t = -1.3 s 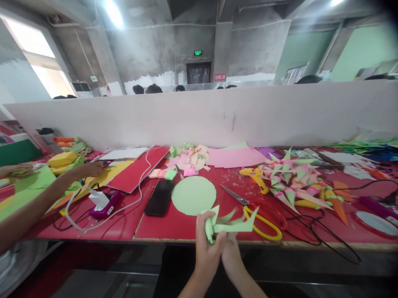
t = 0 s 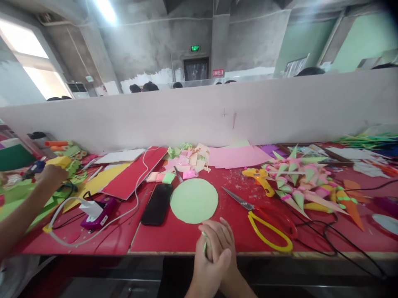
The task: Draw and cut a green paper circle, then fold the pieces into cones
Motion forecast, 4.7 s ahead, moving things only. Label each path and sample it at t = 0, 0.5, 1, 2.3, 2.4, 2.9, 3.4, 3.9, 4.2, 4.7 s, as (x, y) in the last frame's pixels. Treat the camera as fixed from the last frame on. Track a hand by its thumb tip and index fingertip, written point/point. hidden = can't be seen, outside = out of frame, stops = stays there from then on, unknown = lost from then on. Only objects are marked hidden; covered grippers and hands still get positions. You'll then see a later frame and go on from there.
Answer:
green paper circle: (194, 200) (194, 200) (196, 207) (208, 220) (209, 219) stops
green paper offcut: (205, 243) (193, 187) (187, 156) hidden hidden hidden hidden hidden hidden hidden
right hand: (208, 234)/(200, 224) (201, 233)/(196, 213) (205, 249)/(200, 225) (225, 212)/(231, 223) (225, 210)/(231, 221) (226, 210)/(232, 216) (226, 211)/(231, 214) (206, 233)/(201, 218) (215, 256)/(212, 234) (249, 241)/(250, 231)

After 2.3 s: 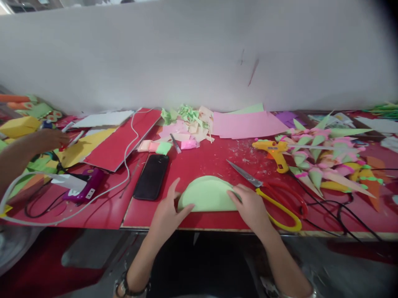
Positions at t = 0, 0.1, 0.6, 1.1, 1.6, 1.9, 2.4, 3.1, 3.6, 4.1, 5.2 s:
green paper circle: (208, 195) (208, 194) (210, 194) (208, 191) (213, 192) (211, 194) (211, 194) (212, 195) (220, 214) (212, 212) (203, 216)
left hand: (190, 204)/(179, 180) (190, 200)/(177, 179) (185, 197)/(189, 192) (191, 213)/(216, 210) (158, 223)/(183, 211) (150, 224)/(179, 214) (160, 221)/(178, 215) (188, 200)/(191, 183) (186, 201)/(188, 209) unknown
right hand: (228, 189)/(232, 200) (227, 187)/(232, 197) (228, 185)/(233, 191) (228, 186)/(232, 189) (205, 210)/(200, 195) (214, 233)/(212, 210) (252, 219)/(253, 208) (231, 205)/(236, 178) (215, 187)/(209, 165) (216, 175)/(215, 176) (225, 200)/(218, 199)

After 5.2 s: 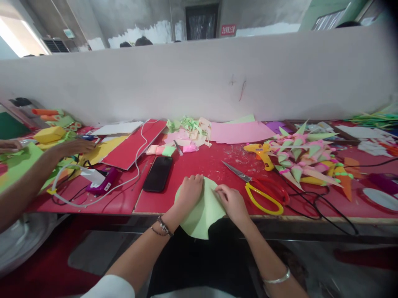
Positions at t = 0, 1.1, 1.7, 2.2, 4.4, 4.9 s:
green paper circle: (202, 207) (207, 205) (210, 202) (205, 189) hidden (203, 179)
left hand: (198, 185)/(202, 176) (201, 194)/(205, 183) (199, 190)/(203, 179) (201, 193)/(202, 180) unknown
right hand: (220, 191)/(214, 192) (229, 199)/(223, 195) (235, 200)/(229, 198) (223, 188)/(224, 178) unknown

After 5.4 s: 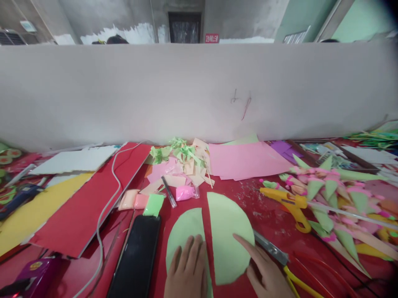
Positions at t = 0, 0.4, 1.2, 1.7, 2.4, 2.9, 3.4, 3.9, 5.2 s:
green paper circle: (228, 238) (228, 269) (225, 258) (225, 293) (209, 261) (212, 260) (213, 259) (214, 261) (213, 267)
left hand: (196, 266)/(206, 243) (211, 291)/(218, 238) (199, 284)/(199, 244) outside/(213, 266) outside/(229, 287) unknown
right hand: (253, 268)/(232, 237) (242, 264)/(227, 247) (254, 277)/(231, 268) outside (227, 262)/(233, 276) (226, 259)/(233, 272) (228, 256)/(231, 269) (225, 252)/(230, 264) outside/(212, 291)

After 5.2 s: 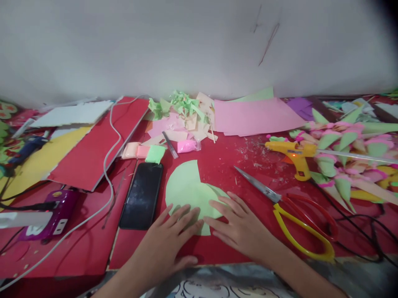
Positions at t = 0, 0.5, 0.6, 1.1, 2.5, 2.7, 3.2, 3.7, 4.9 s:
green paper circle: (208, 201) (212, 202) (213, 202) (212, 202) (226, 191) (238, 176) (215, 196) (222, 201) (222, 210)
left hand: (198, 260)/(205, 223) (193, 263)/(202, 226) (193, 261)/(202, 226) (191, 248)/(202, 226) (134, 207)/(129, 183) (180, 220)/(182, 192) (193, 197)/(196, 194) (194, 193)/(186, 169) (200, 179)/(188, 202)
right hand: (217, 224)/(206, 216) (244, 227)/(233, 217) (248, 225)/(239, 216) (227, 206)/(222, 186) (243, 198)/(242, 193) (251, 202)/(248, 202) (230, 208)/(241, 175) (245, 191)/(241, 192) (239, 194)/(238, 210)

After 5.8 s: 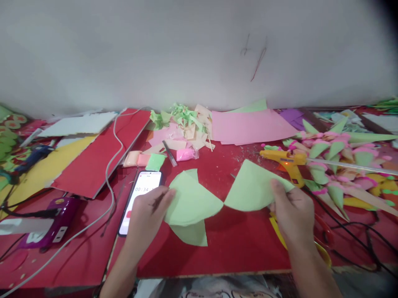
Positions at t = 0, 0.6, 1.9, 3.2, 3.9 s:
green paper circle: (254, 188) (226, 193) (204, 209) (207, 204) (207, 204)
green paper quarter circle: (192, 201) (188, 185) (190, 182) stops
left hand: (173, 191)/(169, 206) (193, 212)/(189, 186) (193, 212)/(192, 208) (204, 217)/(205, 217) (205, 216)/(199, 217)
right hand: (271, 181)/(271, 198) (242, 193)/(244, 206) (230, 199)/(224, 202) (228, 214)/(227, 219) (226, 213)/(227, 218)

